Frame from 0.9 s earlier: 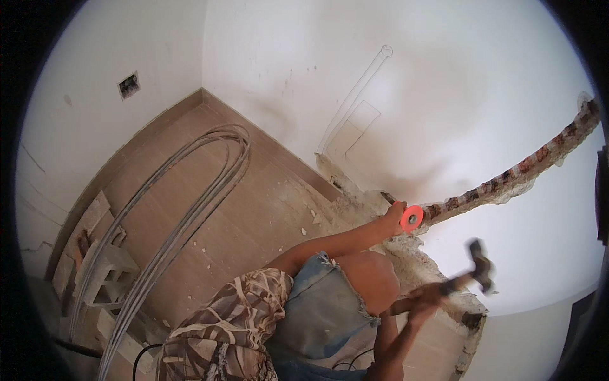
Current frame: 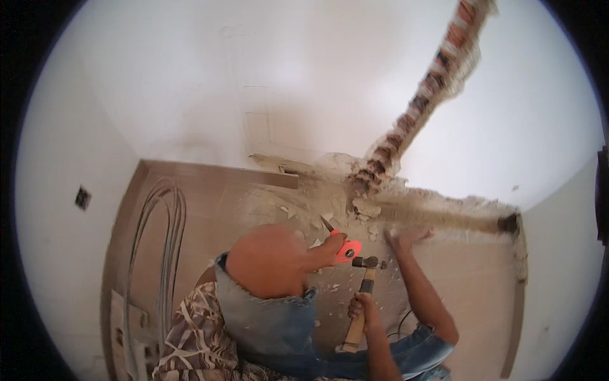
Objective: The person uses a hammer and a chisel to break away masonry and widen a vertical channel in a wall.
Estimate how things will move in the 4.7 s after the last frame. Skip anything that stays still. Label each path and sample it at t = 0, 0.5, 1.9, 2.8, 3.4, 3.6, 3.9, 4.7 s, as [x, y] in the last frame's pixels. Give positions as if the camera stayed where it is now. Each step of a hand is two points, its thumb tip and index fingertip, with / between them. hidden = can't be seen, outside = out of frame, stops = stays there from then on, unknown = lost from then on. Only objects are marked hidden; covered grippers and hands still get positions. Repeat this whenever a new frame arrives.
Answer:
chisel with orange hand guard: [343, 245] [333, 254] [370, 212] [379, 179] [380, 173] [383, 176] [354, 182] [366, 182]
wooden-handled ball-peen hammer: [364, 295] [352, 303] [370, 294] [417, 234] [410, 223] [459, 224] [389, 218] [424, 250]
left hand: [346, 234]/[350, 238] [340, 246]/[340, 250] [373, 201]/[374, 204] [386, 167]/[390, 170] [382, 159]/[388, 160] [386, 161]/[390, 162] [355, 171]/[358, 171] [366, 173]/[369, 177]
right hand: [359, 294]/[359, 298] [347, 298]/[349, 303] [371, 289]/[368, 291] [420, 232]/[419, 231] [409, 219]/[408, 222] [449, 220]/[445, 222] [386, 214]/[387, 216] [421, 249]/[421, 245]

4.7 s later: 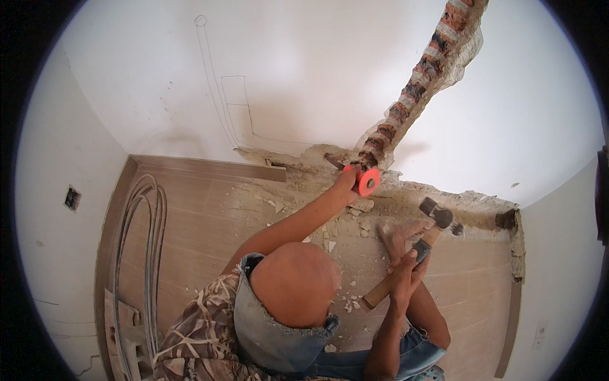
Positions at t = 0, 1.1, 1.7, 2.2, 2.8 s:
wooden-handled ball-peen hammer: [418, 252] [451, 243] [379, 221] [386, 222] [415, 240]
right hand: [414, 252]/[415, 247] [434, 228]/[429, 224] [388, 223]/[387, 219] [382, 221]/[382, 223] [399, 238]/[401, 233]

